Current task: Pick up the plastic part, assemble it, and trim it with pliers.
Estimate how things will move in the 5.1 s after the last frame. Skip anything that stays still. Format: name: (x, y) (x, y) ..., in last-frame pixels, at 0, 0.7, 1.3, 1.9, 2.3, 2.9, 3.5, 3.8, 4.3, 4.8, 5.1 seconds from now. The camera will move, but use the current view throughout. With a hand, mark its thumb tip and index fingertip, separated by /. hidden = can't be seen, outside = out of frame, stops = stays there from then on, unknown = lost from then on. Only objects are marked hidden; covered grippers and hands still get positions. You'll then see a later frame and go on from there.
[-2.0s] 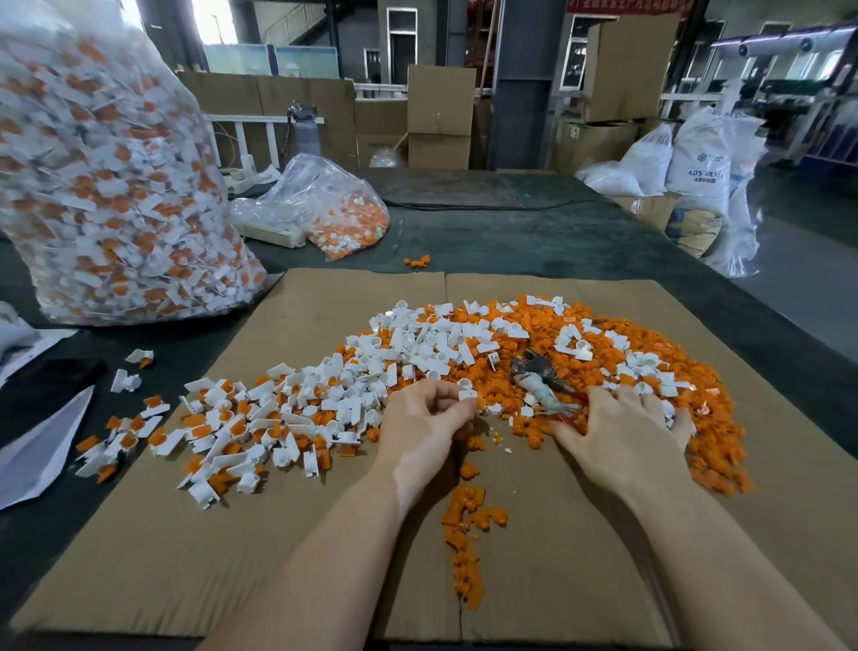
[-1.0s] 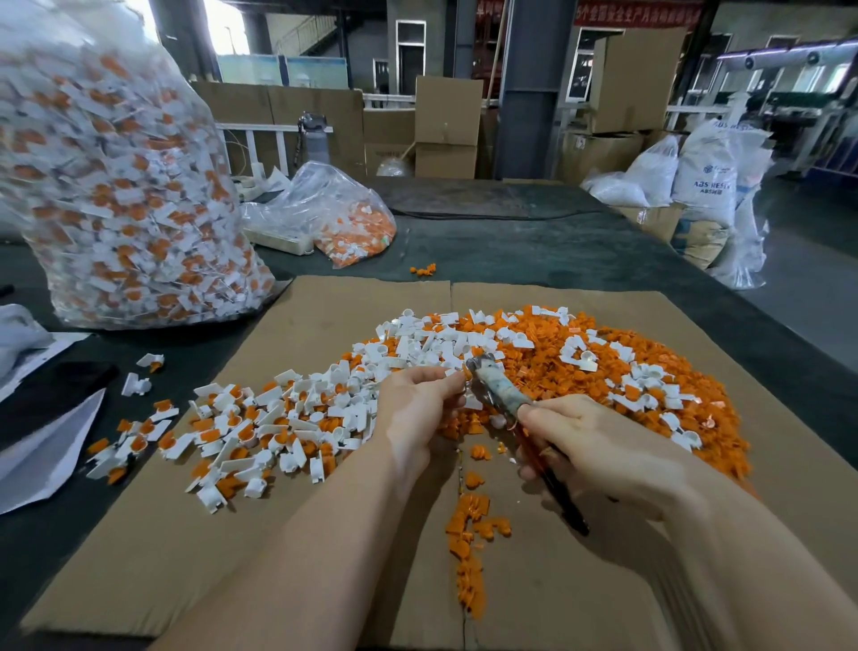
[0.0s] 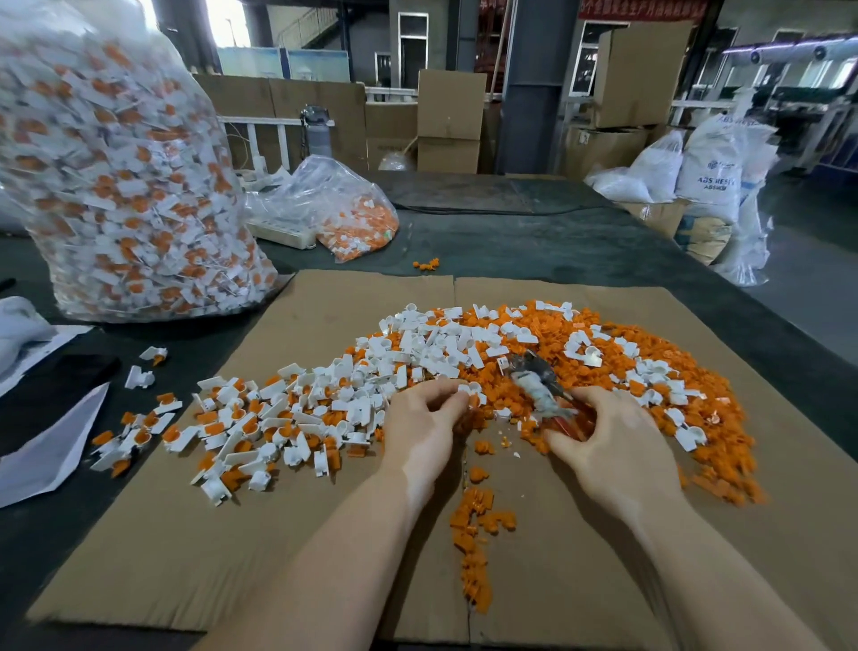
red-handled pliers: (559, 407) (583, 400) (583, 400) (583, 400) (583, 400) (583, 400) (583, 400) (583, 400) (583, 400) (583, 400) (564, 397)
white plastic clip: hidden hidden (471, 395) (471, 396) (478, 396) (481, 409) (482, 410) (494, 413) (488, 411) (485, 409) (480, 408)
small orange plastic insert: hidden hidden hidden hidden hidden (510, 408) (497, 411) (494, 417) (493, 415) (493, 415) hidden
left hand: (465, 388)/(472, 381) (470, 393)/(477, 389) (338, 353)/(337, 346) (475, 390)/(472, 367) (478, 388)/(477, 375) (487, 412)/(475, 396) (489, 415)/(487, 399) (493, 419)/(497, 417) (481, 414)/(486, 406) (491, 408)/(488, 406) (488, 408)/(483, 407)
right hand: (542, 421)/(570, 384) (499, 407)/(500, 390) (530, 415)/(526, 407) (504, 450)/(483, 435) (495, 441)/(492, 433) (517, 412)/(510, 392) (499, 416)/(509, 426) (502, 426)/(517, 442) (492, 427)/(491, 393) (494, 422)/(489, 403) (528, 404)/(556, 374)

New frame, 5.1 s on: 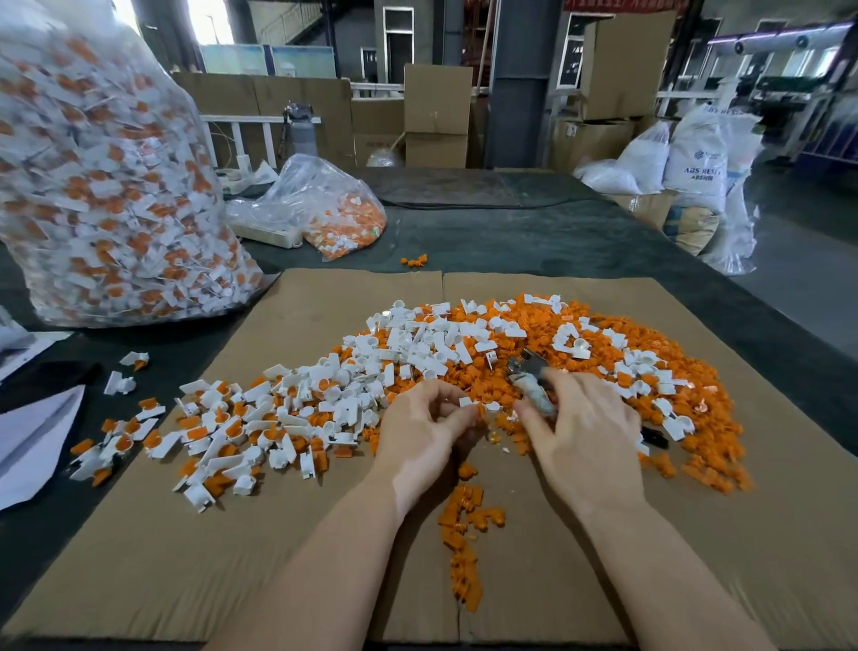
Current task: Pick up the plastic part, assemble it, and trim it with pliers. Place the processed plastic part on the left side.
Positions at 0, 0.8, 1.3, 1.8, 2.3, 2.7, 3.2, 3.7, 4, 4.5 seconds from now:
red-handled pliers: (551, 391) (521, 399) (506, 410) (509, 409) (525, 401) (551, 396) (561, 386) stops
white plastic clip: (468, 404) (462, 371) (448, 369) (448, 371) (449, 385) (465, 394) (472, 402) hidden hidden hidden
left hand: (476, 403)/(471, 403) (463, 370)/(461, 372) (449, 373)/(447, 374) (450, 378)/(453, 383) (450, 382)/(450, 379) (457, 385)/(465, 374) (463, 390)/(464, 384) (288, 354)/(290, 349) (306, 355)/(310, 346) (457, 387)/(457, 372)
right hand: (516, 398)/(544, 367) (513, 396)/(525, 429) (498, 406)/(514, 446) (484, 402)/(511, 437) (504, 400)/(530, 412) (524, 406)/(566, 375) (499, 410)/(498, 395) (510, 410)/(508, 403) (514, 419)/(510, 411) (499, 429)/(509, 428)

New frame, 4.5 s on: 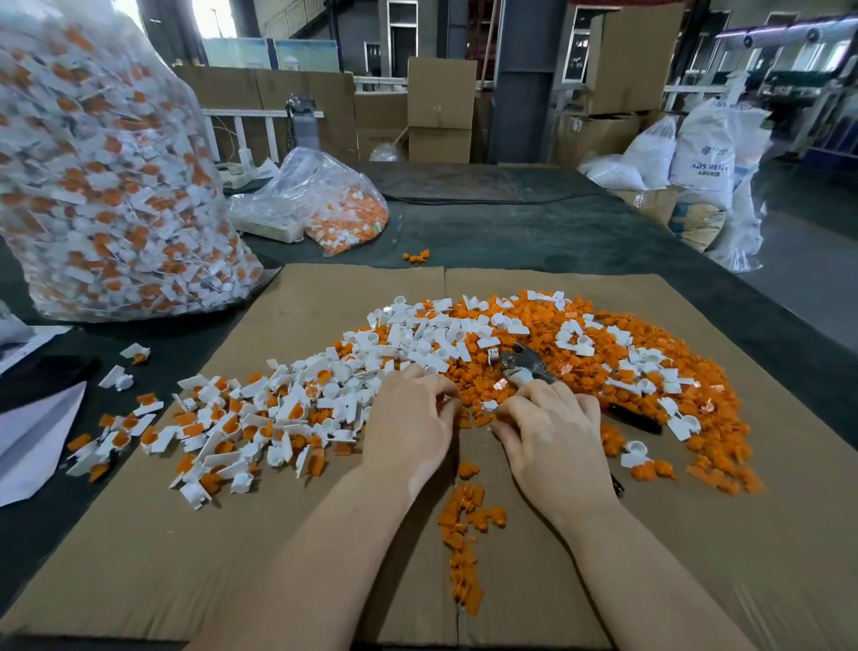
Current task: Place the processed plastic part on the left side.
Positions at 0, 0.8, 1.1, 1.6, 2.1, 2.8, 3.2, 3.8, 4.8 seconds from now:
white plastic clip: hidden hidden (441, 376) (439, 372) (473, 397) (491, 406) (487, 402) (485, 404) (479, 404)
left hand: (458, 384)/(458, 369) (457, 386)/(452, 376) (446, 377)/(449, 349) (441, 384)/(443, 375) (471, 386)/(473, 389) (491, 408)/(496, 398) (491, 402)/(504, 380) (485, 406)/(491, 397) (477, 409)/(489, 387)
right hand: (500, 427)/(511, 427) (503, 420)/(507, 410) (499, 425)/(494, 416) (487, 430)/(483, 422) (511, 404)/(512, 405) (501, 422)/(516, 434) (498, 413)/(507, 428) (507, 422)/(520, 440) (492, 414)/(487, 391)

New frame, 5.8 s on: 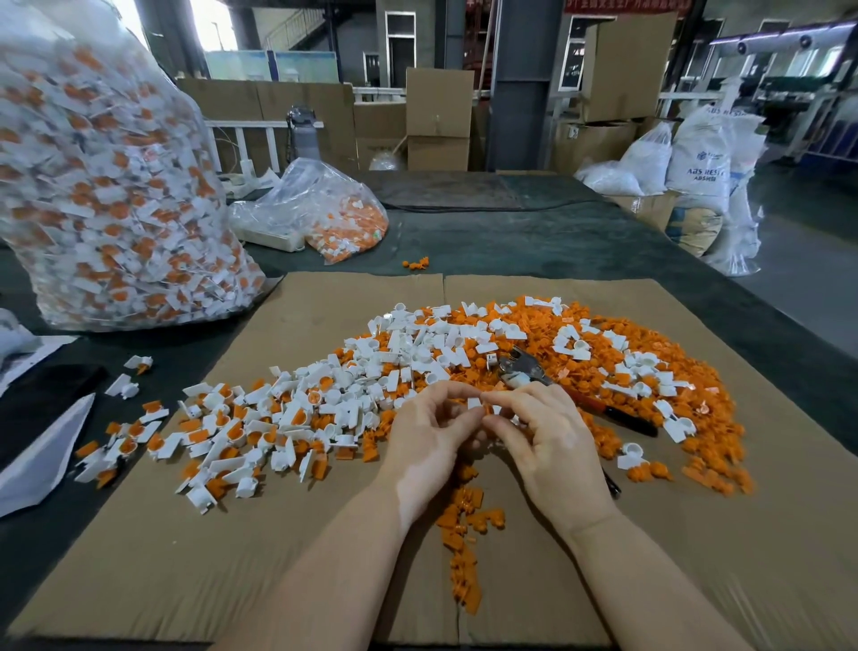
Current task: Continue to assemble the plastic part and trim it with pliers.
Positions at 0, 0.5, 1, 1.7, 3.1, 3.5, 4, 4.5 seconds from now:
red-handled pliers: (563, 391) (555, 396) (534, 388) (514, 404) (516, 416) (547, 402) (560, 399) (560, 399)
white plastic clip: (476, 404) (471, 398) (460, 373) (453, 366) (449, 373) (450, 388) (461, 398) hidden
left hand: (484, 406)/(489, 393) (474, 401)/(478, 386) (464, 374)/(461, 363) (450, 369)/(446, 358) (448, 373)/(445, 361) (449, 387)/(455, 369) (454, 391)/(464, 385) (416, 368)/(423, 359)
right hand: (486, 415)/(483, 393) (542, 409)/(565, 379) (512, 381)/(525, 399) (482, 395)/(507, 428) (475, 409)/(510, 432) (513, 405)/(557, 390) (475, 414)/(468, 393) (486, 409)/(488, 410)

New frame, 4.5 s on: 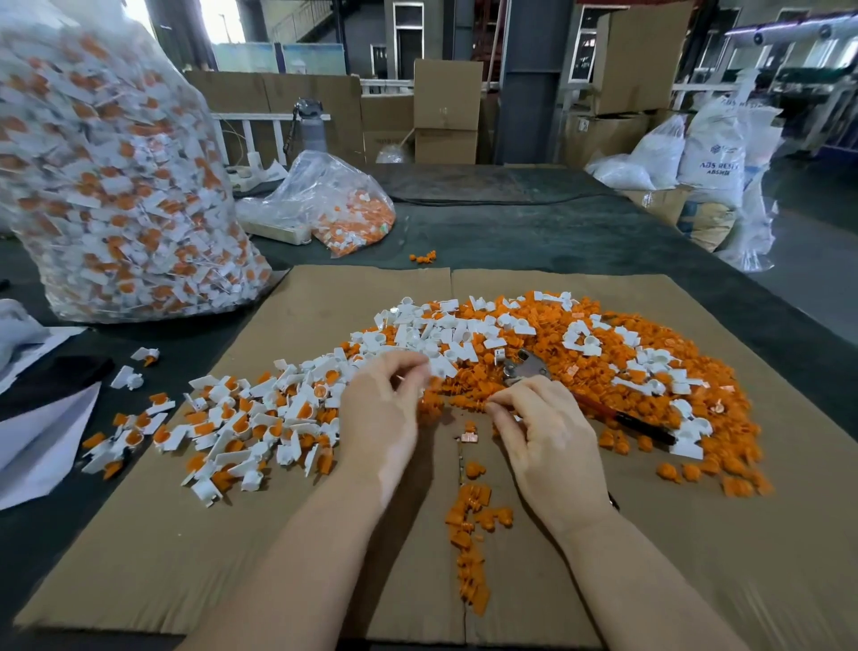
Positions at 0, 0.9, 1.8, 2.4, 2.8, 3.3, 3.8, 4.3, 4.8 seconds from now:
white plastic clip: hidden hidden (473, 383) (475, 396) (483, 402) (481, 404) (477, 398) (470, 388) (470, 386)
small orange plastic insert: hidden hidden hidden (492, 402) (492, 406) (489, 406) (488, 403) (479, 394) (478, 390)
left hand: (423, 363)/(430, 354) (415, 366)/(421, 361) (497, 383)/(494, 371) (475, 398)/(481, 398) (481, 402)/(487, 405) (473, 396)/(483, 397) (483, 398)/(484, 399) (474, 387)/(476, 388) (476, 387)/(478, 388)
right hand: (495, 405)/(496, 406) (484, 435)/(482, 434) (502, 419)/(498, 420) (498, 405)/(503, 416) (495, 413)/(506, 429) (489, 413)/(482, 389) (489, 414)/(495, 382) (538, 417)/(569, 394) (534, 403)/(573, 385)

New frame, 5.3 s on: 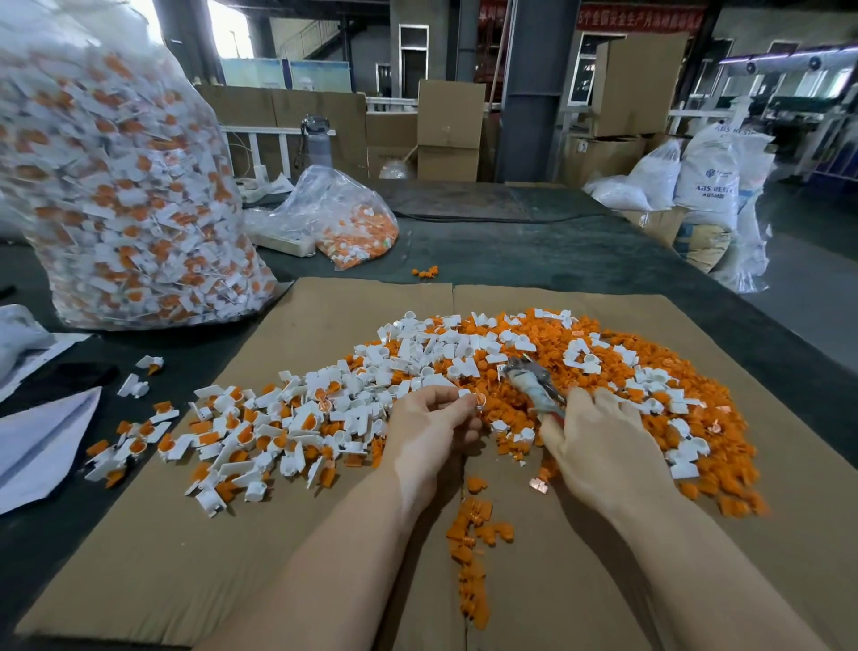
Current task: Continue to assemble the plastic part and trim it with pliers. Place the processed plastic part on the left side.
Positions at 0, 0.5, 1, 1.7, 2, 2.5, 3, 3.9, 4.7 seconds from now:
red-handled pliers: (556, 407) (517, 428) (513, 432) (555, 417) (559, 412) (573, 408) stops
white plastic clip: (471, 396) (459, 381) (460, 382) (458, 399) (464, 409) (473, 418) (329, 358) hidden hidden
left hand: (474, 394)/(476, 397) (465, 380)/(465, 385) (461, 383)/(466, 384) (456, 397)/(463, 392) (456, 400)/(464, 390) (465, 408)/(471, 400) (319, 342)/(326, 337) (463, 402)/(474, 392) (486, 405)/(492, 397)
right hand: (543, 399)/(562, 401) (503, 406)/(510, 455) (498, 399)/(502, 444) (527, 419)/(561, 411) (537, 419)/(572, 396) (485, 430)/(484, 424) (510, 423)/(511, 422) (522, 441)/(522, 435) (520, 428)/(525, 421)

